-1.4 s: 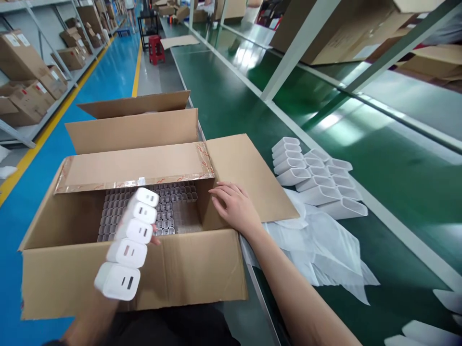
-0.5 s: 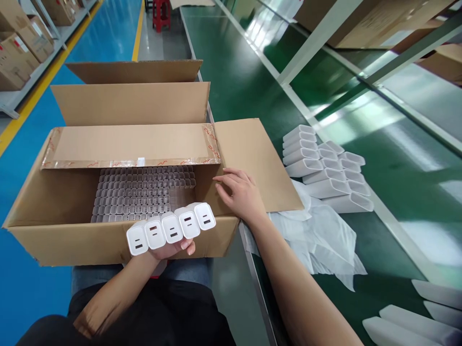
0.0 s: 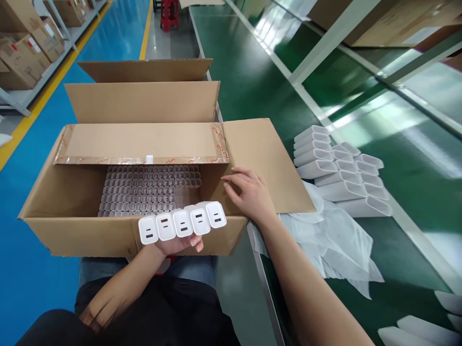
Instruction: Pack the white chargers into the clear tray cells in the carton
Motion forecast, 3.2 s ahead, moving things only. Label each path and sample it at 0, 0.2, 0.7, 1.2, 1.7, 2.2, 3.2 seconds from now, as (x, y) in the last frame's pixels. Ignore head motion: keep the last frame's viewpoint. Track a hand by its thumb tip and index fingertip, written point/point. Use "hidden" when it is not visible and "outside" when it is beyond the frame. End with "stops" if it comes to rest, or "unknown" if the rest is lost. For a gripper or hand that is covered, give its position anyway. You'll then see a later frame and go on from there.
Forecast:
row of five white chargers: (183, 223) (184, 223) (188, 220) (186, 222) (186, 223) (192, 254) (221, 172)
left hand: (176, 215)/(189, 226) (179, 215)/(191, 225) (180, 220)/(191, 222) (175, 217)/(193, 222) (176, 218)/(192, 223) (205, 253)/(205, 210) (223, 192)/(222, 133)

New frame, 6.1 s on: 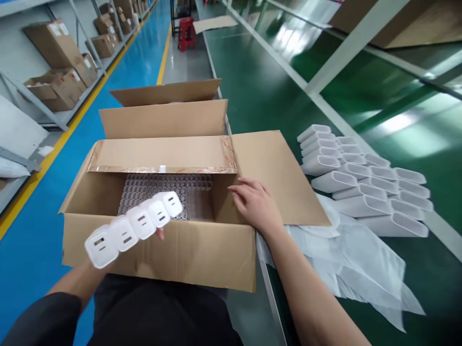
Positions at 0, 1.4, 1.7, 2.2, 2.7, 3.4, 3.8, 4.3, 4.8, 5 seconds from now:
row of five white chargers: (137, 226) (193, 254) (199, 256) (199, 256) (200, 259) (193, 257) (189, 258) (187, 258) (280, 166) (311, 135)
left hand: (144, 217)/(163, 216) (186, 232)/(204, 257) (193, 246)/(211, 266) (194, 244)/(210, 267) (197, 246)/(213, 266) (186, 237)/(207, 262) (183, 241)/(204, 264) (183, 247)/(205, 265) unknown

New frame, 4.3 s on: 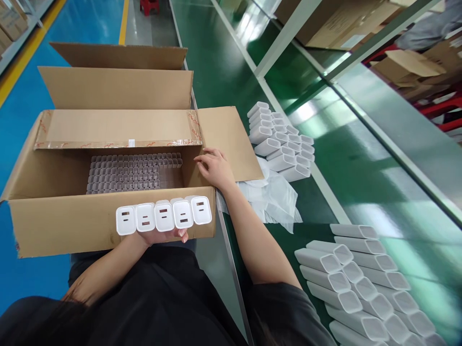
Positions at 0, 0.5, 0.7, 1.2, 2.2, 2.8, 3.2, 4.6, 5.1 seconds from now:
row of five white chargers: (164, 215) (237, 132) (260, 106) (261, 114) (257, 115) stops
row of five white chargers: hidden hidden hidden hidden hidden (170, 166) (103, 174) hidden hidden

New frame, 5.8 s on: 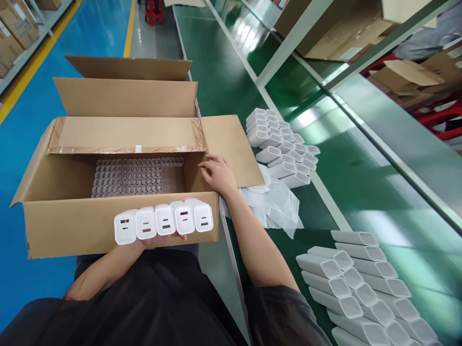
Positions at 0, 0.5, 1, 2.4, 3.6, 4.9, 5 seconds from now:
row of five white chargers: (165, 221) (168, 220) (235, 146) hidden hidden hidden hidden
left hand: (158, 205)/(183, 195) (163, 205)/(186, 206) (228, 162)/(229, 116) (212, 160)/(210, 164) unknown

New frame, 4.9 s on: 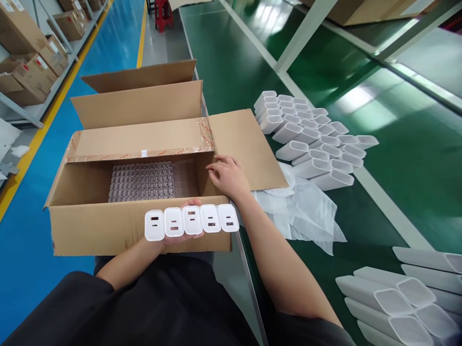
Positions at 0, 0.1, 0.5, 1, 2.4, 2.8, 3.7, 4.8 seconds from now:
row of five white chargers: (192, 220) (194, 223) (194, 231) (198, 229) (244, 149) (299, 142) (305, 143) hidden
left hand: (188, 207)/(199, 205) (190, 212)/(199, 208) (202, 214)/(206, 220) (195, 215)/(203, 210) (236, 161)/(240, 133) (302, 155)/(296, 130) (316, 153)/(309, 123) (164, 203)/(176, 208)

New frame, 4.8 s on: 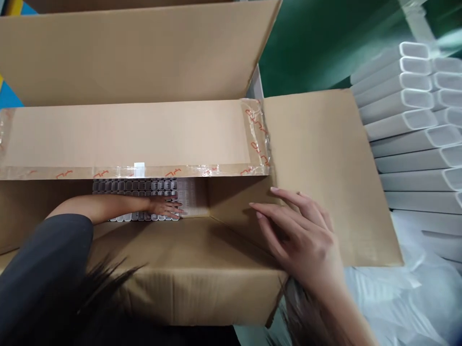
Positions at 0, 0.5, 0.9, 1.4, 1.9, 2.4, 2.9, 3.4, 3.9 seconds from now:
row of five white chargers: hidden hidden hidden (146, 207) (113, 311) (168, 333) outside outside outside
left hand: (162, 213)/(178, 219) (161, 215)/(173, 223) (166, 214)/(174, 221) (130, 220)/(155, 194) (120, 292)/(154, 285) (151, 331)/(194, 295) outside outside outside
right hand: (261, 214)/(252, 209) (261, 213)/(252, 210) (263, 214)/(254, 210) (263, 212)/(255, 211) (255, 211)/(248, 209) (254, 213)/(242, 206) stops

